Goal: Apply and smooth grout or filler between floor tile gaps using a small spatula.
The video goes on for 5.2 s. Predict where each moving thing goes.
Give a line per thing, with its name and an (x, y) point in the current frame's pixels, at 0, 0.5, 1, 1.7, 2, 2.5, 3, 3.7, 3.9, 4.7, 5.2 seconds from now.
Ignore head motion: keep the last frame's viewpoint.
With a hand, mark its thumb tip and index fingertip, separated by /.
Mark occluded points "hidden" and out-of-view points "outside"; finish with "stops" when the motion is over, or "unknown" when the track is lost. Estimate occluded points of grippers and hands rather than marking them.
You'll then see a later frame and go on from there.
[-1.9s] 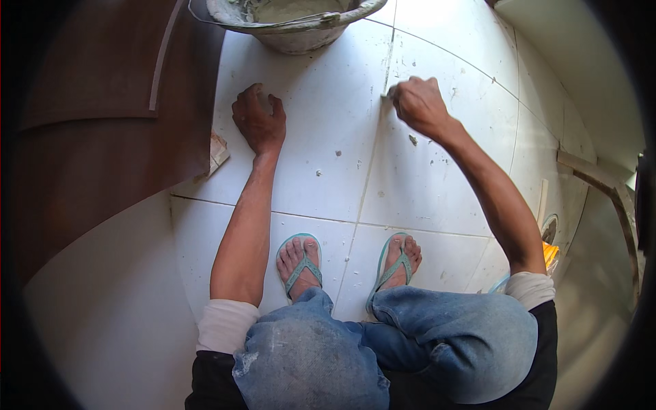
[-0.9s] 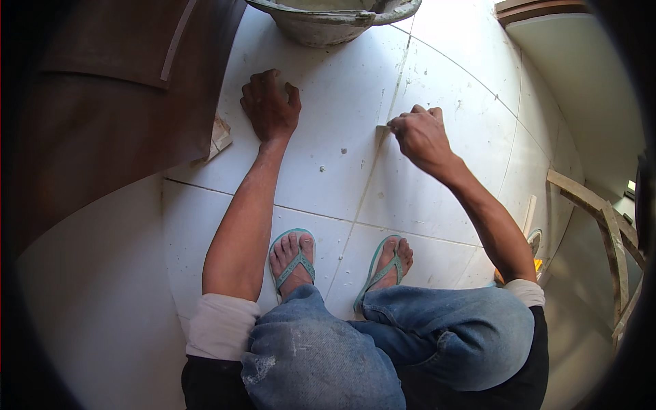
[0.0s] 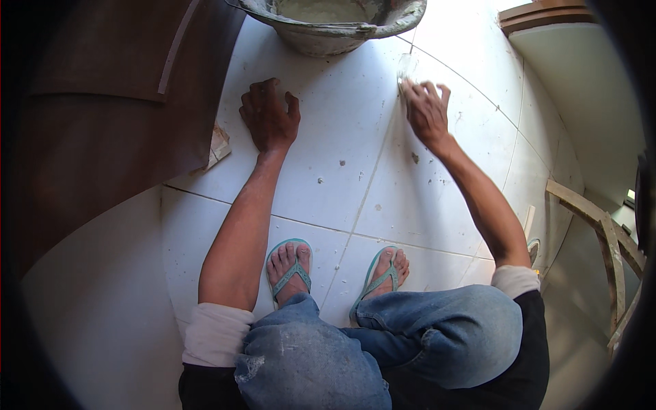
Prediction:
small metal spatula with green handle: (406, 84) (409, 62) (430, 54) (413, 91) (404, 106) (417, 103) (402, 117) (420, 74) (433, 50) (401, 106) outside
right hand: (412, 94)/(404, 82) (416, 62)/(414, 67) (433, 54)/(433, 56) (422, 95)/(412, 92) (413, 102)/(407, 105) (426, 107)/(416, 96) (411, 118)/(405, 117) (431, 80)/(422, 70) (437, 56)/(428, 53) (410, 105)/(406, 108) outside

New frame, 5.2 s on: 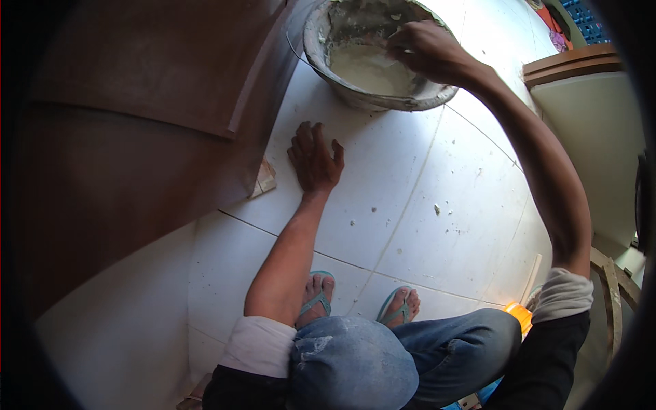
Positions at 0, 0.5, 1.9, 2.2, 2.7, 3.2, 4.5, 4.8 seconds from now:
small metal spatula with green handle: (393, 49) (342, 47) (384, 45) (403, 41) (504, 89) (435, 130) (453, 107) (434, 138)
right hand: (395, 49)/(393, 48) (351, 53)/(350, 50) (387, 36)/(390, 46) (408, 35)/(407, 45) (512, 89)/(501, 89) (442, 133)/(438, 127) (454, 110)/(455, 110) (442, 138)/(443, 141)

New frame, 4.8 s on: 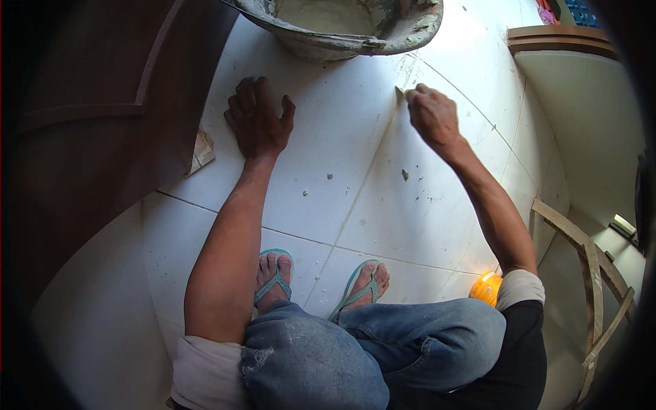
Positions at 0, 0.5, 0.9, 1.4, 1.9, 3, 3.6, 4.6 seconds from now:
small metal spatula with green handle: (404, 94) (409, 76) (417, 77) (415, 69) (439, 66) (438, 69) (446, 80) (433, 49)
right hand: (414, 94)/(415, 98) (419, 73)/(416, 74) (425, 83)/(425, 84) (427, 68)/(422, 69) (439, 72)/(439, 72) (444, 71)/(439, 68) (448, 80)/(448, 82) (433, 52)/(427, 51)

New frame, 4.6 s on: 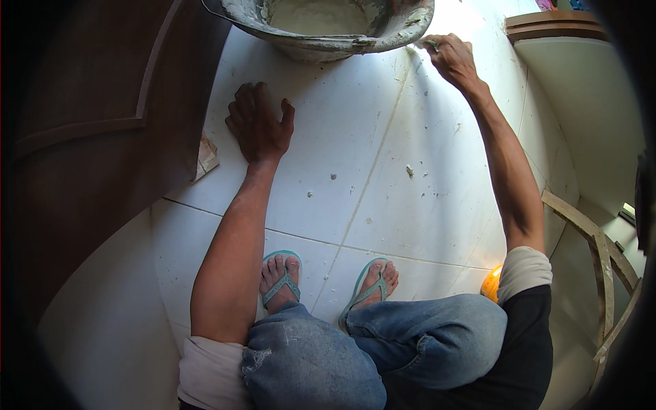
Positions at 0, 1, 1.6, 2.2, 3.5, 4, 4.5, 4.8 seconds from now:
small metal spatula with green handle: (426, 43) (416, 78) (447, 86) (466, 73) (451, 68) (435, 50) (436, 43) (410, 69)
right hand: (426, 46)/(421, 45) (423, 79)/(418, 79) (453, 88)/(450, 84) (464, 75)/(466, 74) (454, 69)/(448, 64) (437, 52)/(435, 48) (438, 47)/(430, 44) (419, 71)/(414, 72)

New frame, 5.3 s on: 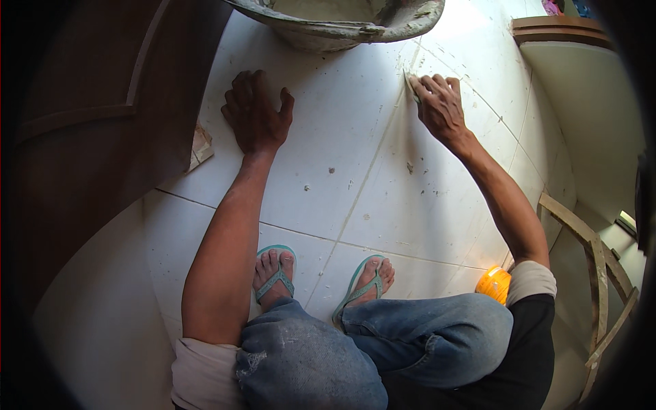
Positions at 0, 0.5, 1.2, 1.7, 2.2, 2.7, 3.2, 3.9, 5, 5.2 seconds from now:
small metal spatula with green handle: (413, 85) (407, 73) (428, 68) (437, 56) (406, 86) (420, 102) (410, 82) (427, 110) (398, 115) (442, 61)
right hand: (423, 88)/(414, 75) (416, 76)/(414, 76) (432, 68)/(429, 64) (440, 60)/(434, 52) (420, 86)/(412, 89) (435, 110)/(421, 95) (421, 82)/(420, 88) (438, 114)/(428, 103) (412, 114)/(401, 112) (441, 65)/(434, 60)

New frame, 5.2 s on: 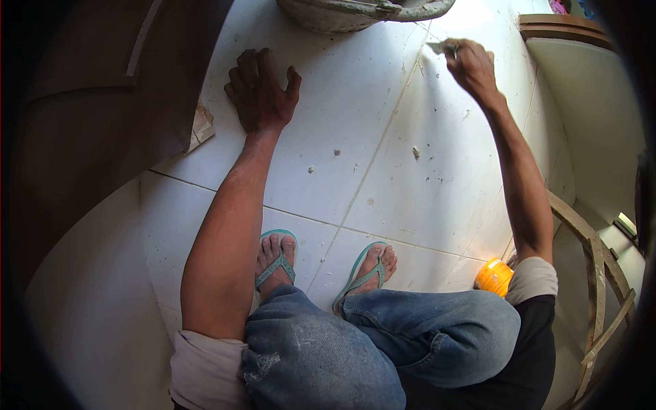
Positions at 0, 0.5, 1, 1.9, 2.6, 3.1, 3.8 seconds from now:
small metal spatula with green handle: (442, 48) (424, 63) (433, 50) (428, 80) (445, 48) (403, 91) (421, 81)
right hand: (441, 52)/(433, 47) (425, 75)/(417, 67) (440, 57)/(431, 46) (440, 79)/(431, 74) (451, 55)/(442, 43) (416, 96)/(409, 99) (429, 84)/(421, 81)

